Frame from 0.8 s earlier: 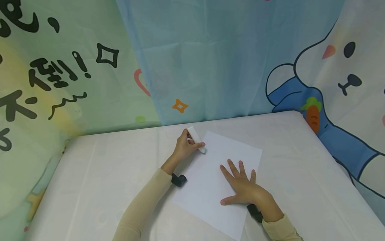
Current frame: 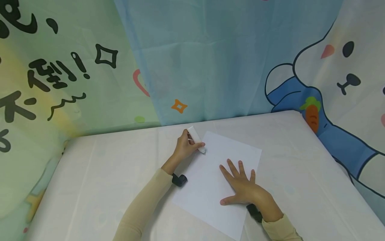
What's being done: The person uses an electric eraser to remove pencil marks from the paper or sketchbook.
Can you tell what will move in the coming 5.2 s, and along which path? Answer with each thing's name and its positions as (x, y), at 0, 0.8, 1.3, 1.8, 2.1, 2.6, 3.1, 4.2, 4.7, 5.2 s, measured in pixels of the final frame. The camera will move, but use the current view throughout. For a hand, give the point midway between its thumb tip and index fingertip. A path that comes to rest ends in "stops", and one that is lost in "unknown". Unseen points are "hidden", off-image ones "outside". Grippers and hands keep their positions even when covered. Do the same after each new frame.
white electric eraser: (196, 139) (195, 139) (195, 140) (195, 142) (194, 143) (194, 145) stops
left hand: (211, 138) (210, 138) (210, 139) (209, 141) (209, 142) (208, 143) stops

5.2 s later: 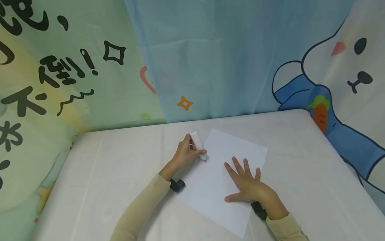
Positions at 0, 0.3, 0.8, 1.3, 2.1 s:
white electric eraser: (199, 144) (198, 142) (200, 139) (201, 136) hidden
left hand: (213, 144) (213, 142) (215, 138) (216, 136) unknown

